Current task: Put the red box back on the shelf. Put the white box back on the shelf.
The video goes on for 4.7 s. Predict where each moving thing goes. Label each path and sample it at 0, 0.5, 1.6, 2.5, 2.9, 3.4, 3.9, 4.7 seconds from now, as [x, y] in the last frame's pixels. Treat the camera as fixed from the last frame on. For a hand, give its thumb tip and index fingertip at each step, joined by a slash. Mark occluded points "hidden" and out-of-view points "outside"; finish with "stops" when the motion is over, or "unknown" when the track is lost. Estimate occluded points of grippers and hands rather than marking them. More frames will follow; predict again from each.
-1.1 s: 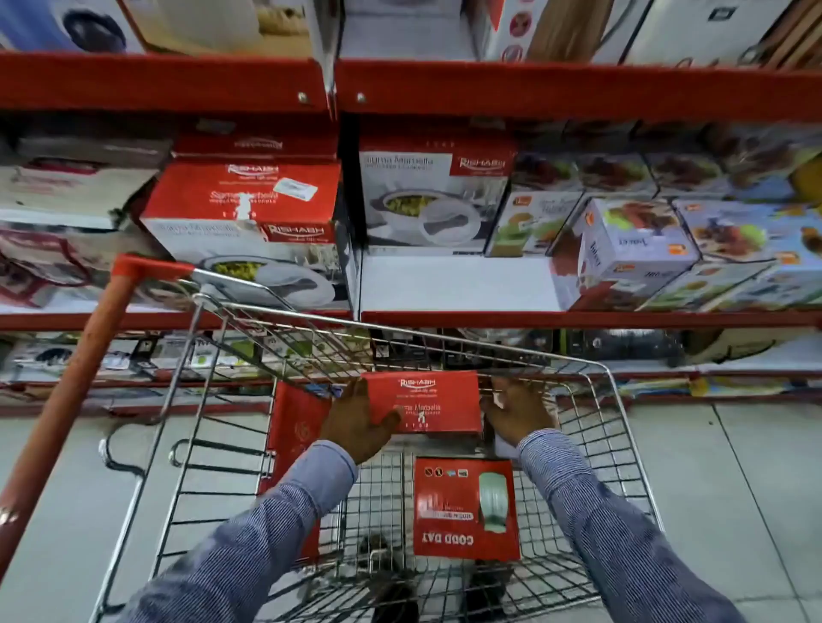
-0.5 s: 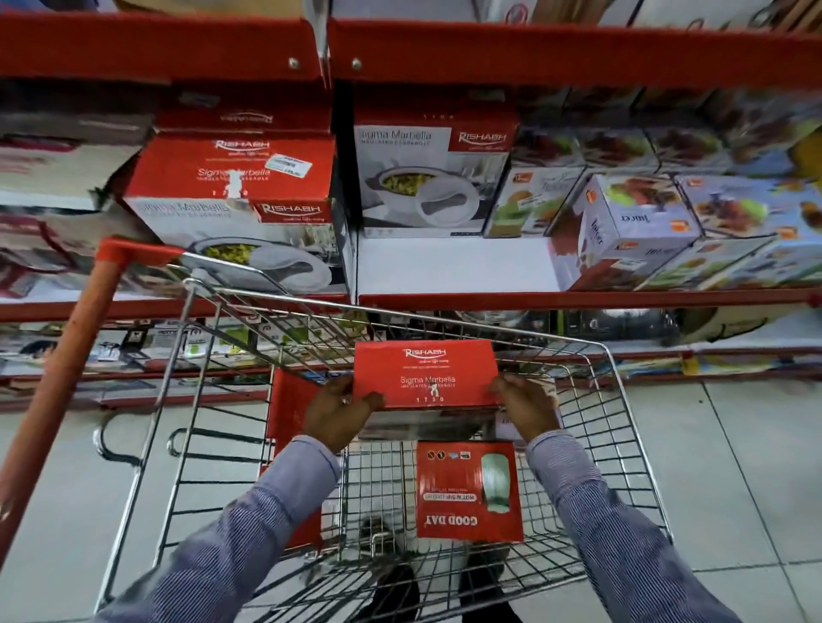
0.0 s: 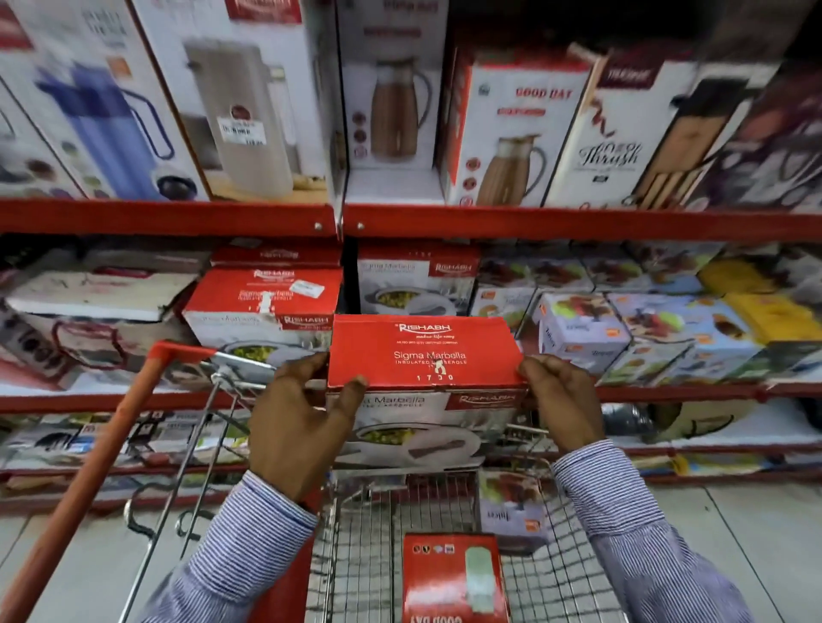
red Rishabh casserole box: [424, 385] [430, 322] [418, 320] stops
small white juicer box: [512, 509] [512, 509] [512, 509] [521, 496] [544, 438] [542, 358] [519, 342] [508, 335]
left hand: [365, 376]/[345, 356] [391, 326]/[352, 301] [438, 404]/[404, 356] [520, 486]/[511, 499] [535, 431]/[531, 432] [541, 378]/[523, 337] [513, 376]/[499, 322] [513, 372]/[511, 341]
right hand: [520, 362]/[510, 372] [511, 324]/[498, 307] [518, 417]/[528, 377] [544, 495]/[534, 507] [587, 421]/[578, 424] [592, 362]/[589, 339] [568, 353]/[565, 330] [550, 365]/[550, 332]

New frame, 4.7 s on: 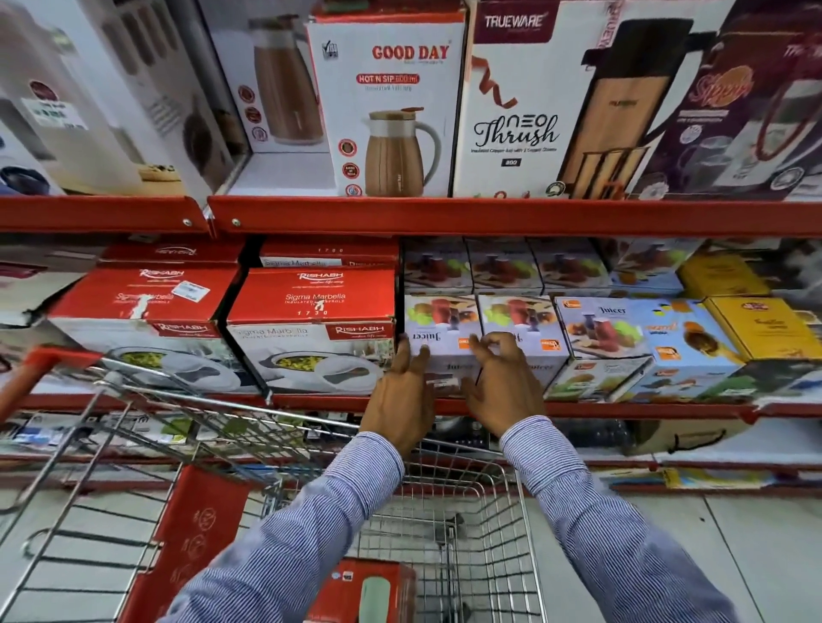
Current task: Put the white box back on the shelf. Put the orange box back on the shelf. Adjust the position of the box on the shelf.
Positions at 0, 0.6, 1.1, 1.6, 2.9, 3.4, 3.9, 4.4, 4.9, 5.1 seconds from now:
orange and white Good Day flask box: [363, 592] [346, 619] [350, 580] [267, 423] [172, 24] [210, 53] [224, 64] [227, 67] [218, 62] [218, 62]
left hand: [419, 386]/[425, 348] [336, 582]/[304, 595] [311, 561]/[316, 564] [162, 412]/[159, 350] outside outside [164, 51]/outside [165, 59]/outside [221, 339]/[215, 325] [236, 339]/[220, 310]
right hand: [465, 378]/[473, 338] [409, 588]/[421, 617] [403, 558]/[396, 581] [338, 379]/[351, 345] outside outside outside outside [377, 304]/[397, 286] [380, 324]/[391, 313]

